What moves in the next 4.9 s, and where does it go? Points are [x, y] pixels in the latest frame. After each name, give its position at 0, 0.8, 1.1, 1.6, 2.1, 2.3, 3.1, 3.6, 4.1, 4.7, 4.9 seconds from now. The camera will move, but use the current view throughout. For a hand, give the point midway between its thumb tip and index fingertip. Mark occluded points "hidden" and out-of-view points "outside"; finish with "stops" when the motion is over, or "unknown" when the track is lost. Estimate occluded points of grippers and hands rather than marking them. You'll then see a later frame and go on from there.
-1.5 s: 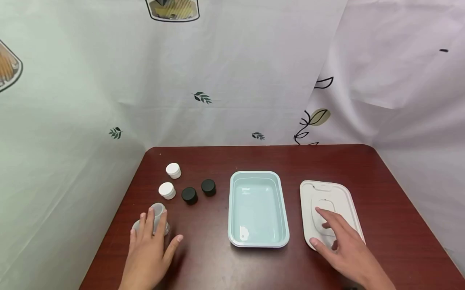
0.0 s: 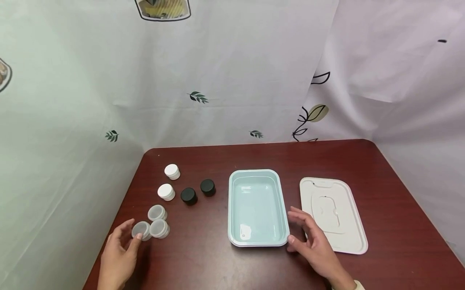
small clear plastic jar: [142, 231] [142, 231] [143, 231] [142, 232] [139, 231] [136, 226] [200, 188] [240, 185] [254, 181] [265, 186] [265, 187]
left hand: [129, 229] [135, 231] [135, 231] [135, 232] [130, 231] [129, 226] [194, 187] [237, 184] [253, 180] [264, 186] [264, 187]
right hand: [288, 228] [283, 231] [281, 232] stops

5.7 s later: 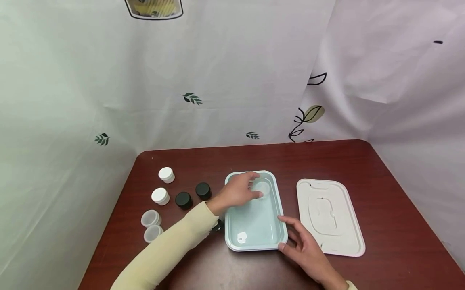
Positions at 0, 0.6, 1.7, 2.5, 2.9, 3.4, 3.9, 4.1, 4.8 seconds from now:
small clear plastic jar: [153, 234] [153, 234] [153, 234] [154, 235] [156, 235] [159, 233] [175, 221] [189, 212] [252, 195]
left hand: [259, 186] [212, 183] [139, 232] [145, 239] [148, 238] [151, 235] [168, 221] [183, 213] [247, 196]

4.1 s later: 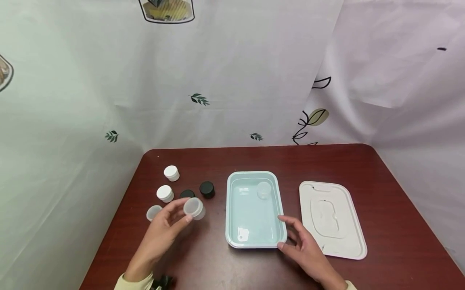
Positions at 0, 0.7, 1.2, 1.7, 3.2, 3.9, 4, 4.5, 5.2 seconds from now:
small clear plastic jar: [194, 209] [255, 194] [264, 201] stops
left hand: [188, 210] [250, 195] [261, 203] [261, 205] [232, 191] [160, 191] [152, 192] [143, 210] [147, 215]

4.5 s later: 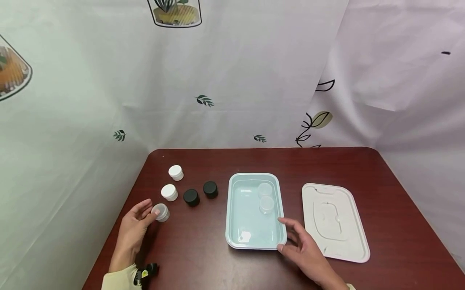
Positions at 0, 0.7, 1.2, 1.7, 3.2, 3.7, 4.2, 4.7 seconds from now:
small clear plastic jar: [161, 213] [160, 212] [167, 199] [195, 190] [265, 217] stops
left hand: [148, 207] [152, 212] [158, 197] [190, 188] [264, 218] [264, 221] [264, 220] [261, 216]

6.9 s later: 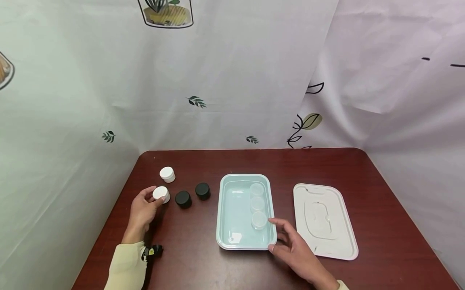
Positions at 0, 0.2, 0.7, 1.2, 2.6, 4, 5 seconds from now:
small white jar: [161, 194] [161, 194] [161, 193] [165, 183] [241, 191] [245, 191] [245, 192]
left hand: [153, 194] [154, 195] [154, 193] [158, 183] [238, 191] [237, 190] [241, 187]

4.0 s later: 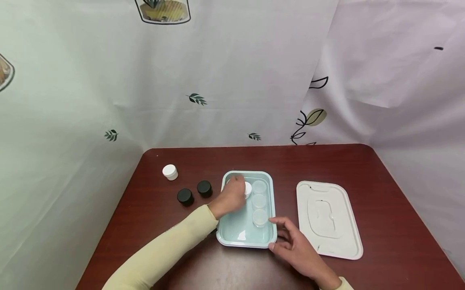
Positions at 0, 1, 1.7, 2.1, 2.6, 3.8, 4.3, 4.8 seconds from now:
left hand: [239, 188] [242, 185] [216, 180] [182, 182] [177, 194] [162, 177] [162, 171] [161, 168]

